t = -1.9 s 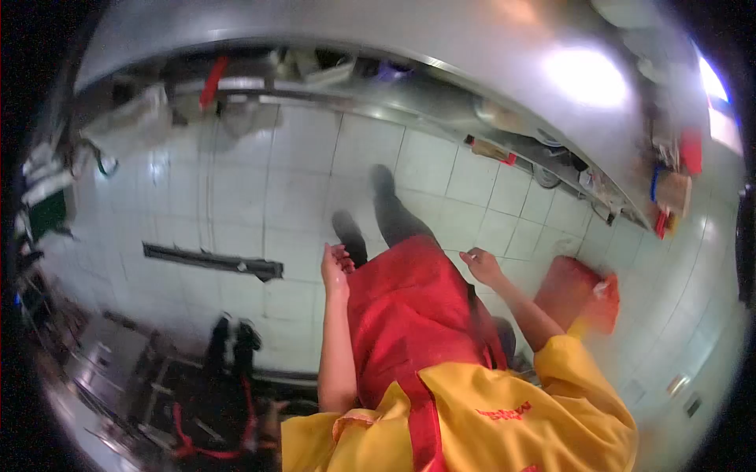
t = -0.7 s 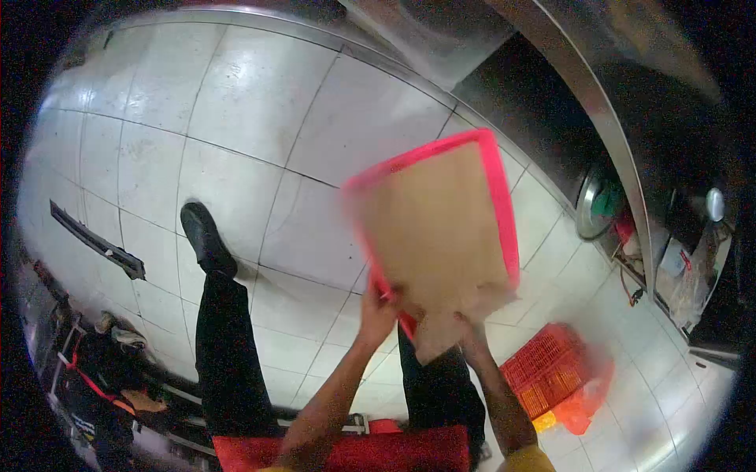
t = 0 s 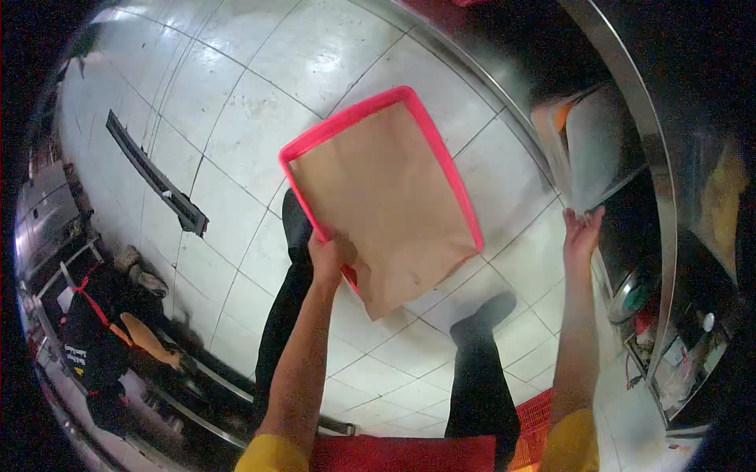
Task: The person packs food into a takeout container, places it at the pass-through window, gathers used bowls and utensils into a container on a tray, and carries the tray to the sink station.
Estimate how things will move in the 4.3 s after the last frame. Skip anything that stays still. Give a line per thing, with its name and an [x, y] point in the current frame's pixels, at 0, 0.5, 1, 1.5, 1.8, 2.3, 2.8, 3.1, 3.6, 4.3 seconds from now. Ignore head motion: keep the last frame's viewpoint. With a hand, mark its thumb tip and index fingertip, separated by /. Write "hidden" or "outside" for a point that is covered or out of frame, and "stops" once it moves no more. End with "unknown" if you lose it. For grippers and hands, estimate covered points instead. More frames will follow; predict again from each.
red plastic tray: [380, 189] [378, 215] [419, 212] [386, 188] [394, 195] [406, 197] [397, 184] [330, 165] [290, 139] [174, 226]
brown paper sheet: [382, 206] [406, 253] [376, 256] [374, 205] [386, 233] [403, 225] [386, 147] [326, 128] [298, 105] [203, 205]
clear plastic container: [591, 147] [591, 147] [591, 147] [591, 147] [586, 149] [563, 175] [390, 238] [328, 222] [283, 194] [179, 299]
translucent plastic lid: [602, 144] [602, 144] [602, 144] [602, 144] [595, 146] [571, 172] [391, 237] [330, 224] [285, 196] [181, 302]
red plastic tray: hidden outside outside outside outside outside outside outside [473, 22] [416, 188]
translucent plastic lid: hidden hidden hidden hidden hidden hidden hidden outside outside [403, 156]
left hand: [342, 232]/[338, 228] [342, 243]/[338, 239] [372, 252]/[368, 243] [327, 241]/[326, 230] [333, 252]/[329, 234] [356, 235]/[355, 224] [342, 218]/[346, 207] [290, 205]/[297, 196] [252, 191]/[261, 185] [192, 277]/[204, 267]
right hand: [594, 212]/[586, 205] [469, 301]/[469, 296] [395, 281]/[432, 248] [563, 224]/[590, 223] [600, 188]/[594, 188] [573, 239]/[573, 223] [473, 263]/[468, 241] [484, 106]/[482, 105] [504, 62]/[503, 58] [462, 251]/[464, 237]

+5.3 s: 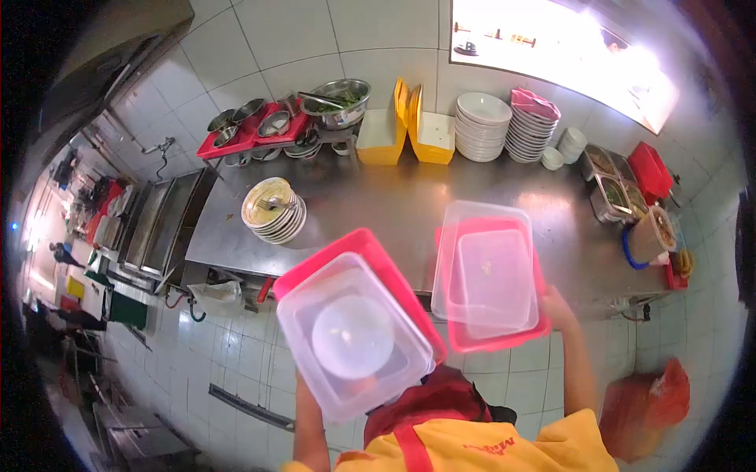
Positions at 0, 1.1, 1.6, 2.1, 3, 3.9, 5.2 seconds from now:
red plastic tray: [360, 307] [384, 220] stops
clear plastic container: [352, 336] [377, 221] [378, 215] stops
translucent plastic lid: [352, 337] [389, 178] [475, 200] stops
red plastic tray: [493, 286] [477, 219] stops
translucent plastic lid: [484, 262] [468, 195] stops
stack of dirty white bowls with cutlery: [273, 210] [273, 210] [273, 210] [273, 210] [342, 184] [373, 212] [373, 197]
left hand: [322, 342]/[329, 339] [328, 236]/[329, 230] [240, 233]/[248, 238] [243, 204]/[258, 210] [303, 180]/[318, 187] [347, 194]/[352, 209] [393, 249]/[403, 254]
right hand: [537, 302]/[526, 291] [393, 203]/[394, 192] [451, 244]/[460, 213] [284, 182]/[306, 179] [360, 175]/[373, 169] [391, 213]/[406, 216] [513, 214]/[531, 208]

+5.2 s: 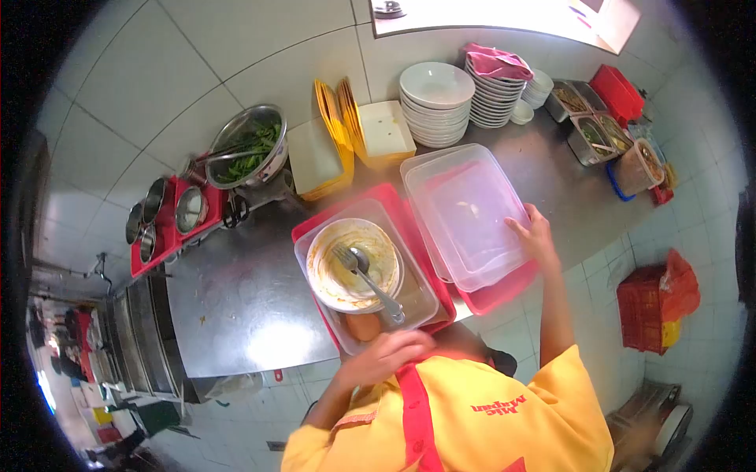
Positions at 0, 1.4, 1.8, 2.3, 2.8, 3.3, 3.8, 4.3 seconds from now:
translucent plastic lid: [470, 218] [484, 241] [495, 227] [438, 238] [439, 248] [439, 248] [442, 267] [509, 251]
translucent plastic lid: [457, 211] [481, 241] [490, 227] [443, 237] [444, 245] [444, 245] [449, 260] [510, 246]
left hand: [420, 349]/[429, 341] [465, 279]/[430, 259] [466, 271]/[431, 256] [437, 262]/[433, 251] [394, 335]/[410, 334] [338, 313]/[312, 306] [333, 314]/[318, 292] [330, 318]/[316, 292]
right hand: [515, 219]/[532, 202] [506, 227]/[494, 209] [536, 197]/[519, 171] [528, 224]/[527, 222] [527, 221]/[533, 210] [423, 378]/[413, 363] [410, 335]/[424, 316] [531, 304]/[533, 293]

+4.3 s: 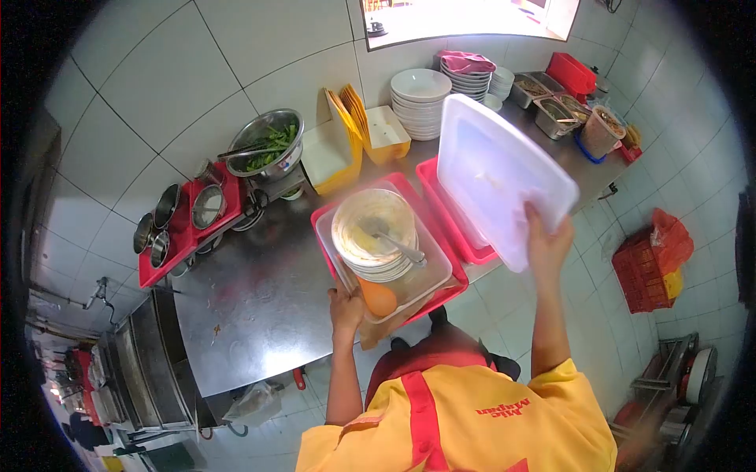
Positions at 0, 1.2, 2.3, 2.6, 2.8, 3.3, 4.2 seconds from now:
red plastic tray: [390, 245] [386, 242] [380, 267] [418, 237] [465, 208] [485, 186] [472, 194]
brown paper sheet: [378, 332] [377, 330] [365, 374] [394, 348] [450, 308] [492, 273] [486, 292]
clear plastic container: [384, 251] [375, 255] [364, 285] [409, 250] [459, 224] [479, 198] [474, 209]
translucent plastic lid: [503, 179] [414, 228] [405, 253] [456, 205] [507, 180] [521, 164] [517, 171]
translucent plastic lid: [503, 179] [415, 230] [406, 254] hidden hidden hidden hidden
stack of dirty white bowls with cutlery: [374, 232] [365, 242] [347, 263] [389, 216] [448, 190] [470, 178] [471, 194]
left hand: [354, 292]/[338, 270] [333, 274]/[334, 268] [313, 306]/[316, 301] [347, 254]/[352, 252] [411, 218]/[410, 221] [433, 191]/[440, 203] [427, 212]/[433, 219]
right hand: [532, 203]/[531, 199] [426, 218]/[428, 213] [412, 235]/[422, 245] [466, 192]/[468, 212] [515, 172]/[512, 195] [523, 154]/[525, 174] [513, 152]/[500, 172]

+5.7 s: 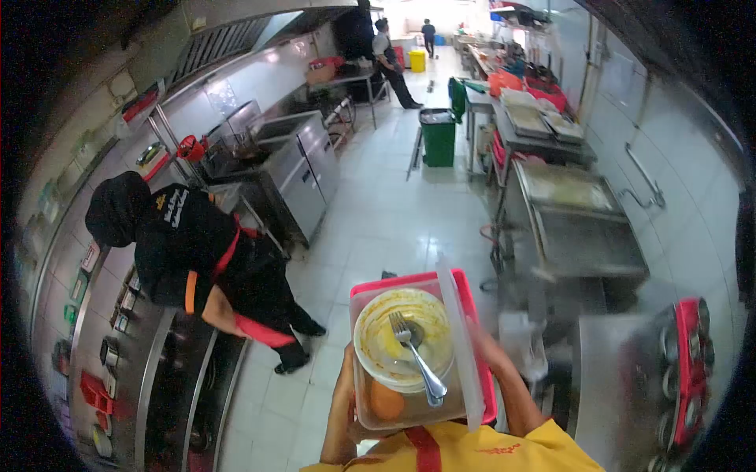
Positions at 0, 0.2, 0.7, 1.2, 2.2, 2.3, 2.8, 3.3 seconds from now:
red plastic tray: [421, 348] [403, 278] [394, 164] [384, 117] [403, 77] [406, 73] [426, 55] [438, 51]
clear plastic container: [411, 354] [395, 284] [390, 167] [381, 118] [399, 78] [402, 74] [424, 55] [436, 51]
translucent plastic lid: [461, 345] [439, 266] [419, 155] [402, 111] [411, 76] [414, 72] [434, 54] [444, 51]
stack of dirty white bowls with cutlery: [404, 339] [388, 270] [387, 159] [379, 114] [399, 75] [401, 71] [425, 54] [436, 50]
right hand: [470, 322]/[461, 333] [442, 247]/[440, 271] [420, 142]/[419, 163] [403, 101]/[402, 115] [414, 71]/[413, 79] [417, 67]/[415, 75] [436, 52]/[435, 58] [446, 49]/[445, 54]

